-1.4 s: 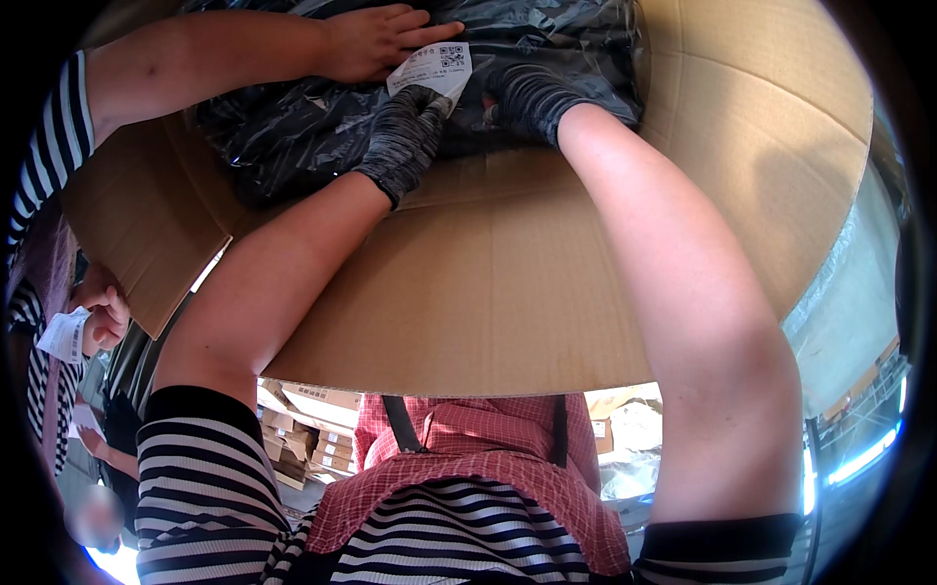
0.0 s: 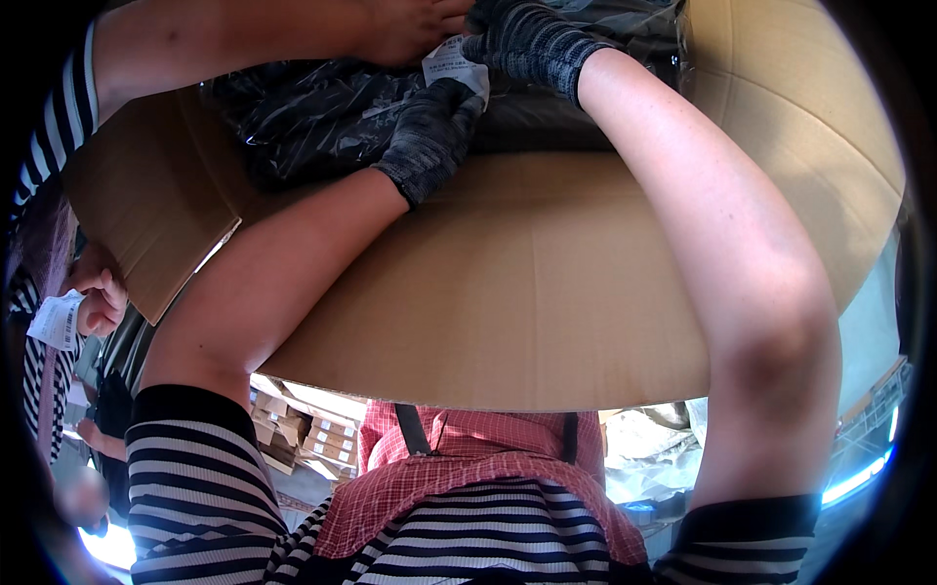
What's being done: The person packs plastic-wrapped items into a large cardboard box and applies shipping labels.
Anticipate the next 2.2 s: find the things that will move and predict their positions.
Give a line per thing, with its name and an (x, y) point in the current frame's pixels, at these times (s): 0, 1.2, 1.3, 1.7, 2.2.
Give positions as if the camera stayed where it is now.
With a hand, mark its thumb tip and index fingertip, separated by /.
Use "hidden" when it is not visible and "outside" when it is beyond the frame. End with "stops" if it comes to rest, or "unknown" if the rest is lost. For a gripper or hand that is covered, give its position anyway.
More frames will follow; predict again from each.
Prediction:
white shipping label with QR code: (455, 69) (460, 73) (453, 75) (447, 78) (440, 81)
left hand: (474, 102)/(468, 101) (473, 122)/(455, 105) (484, 121)/(460, 102) (462, 112)/(447, 93) (449, 115)/(440, 94)
right hand: (472, 50)/(476, 46) (459, 57)/(456, 57) (460, 54)/(453, 54) (452, 52)/(452, 53) (437, 47)/(442, 47)

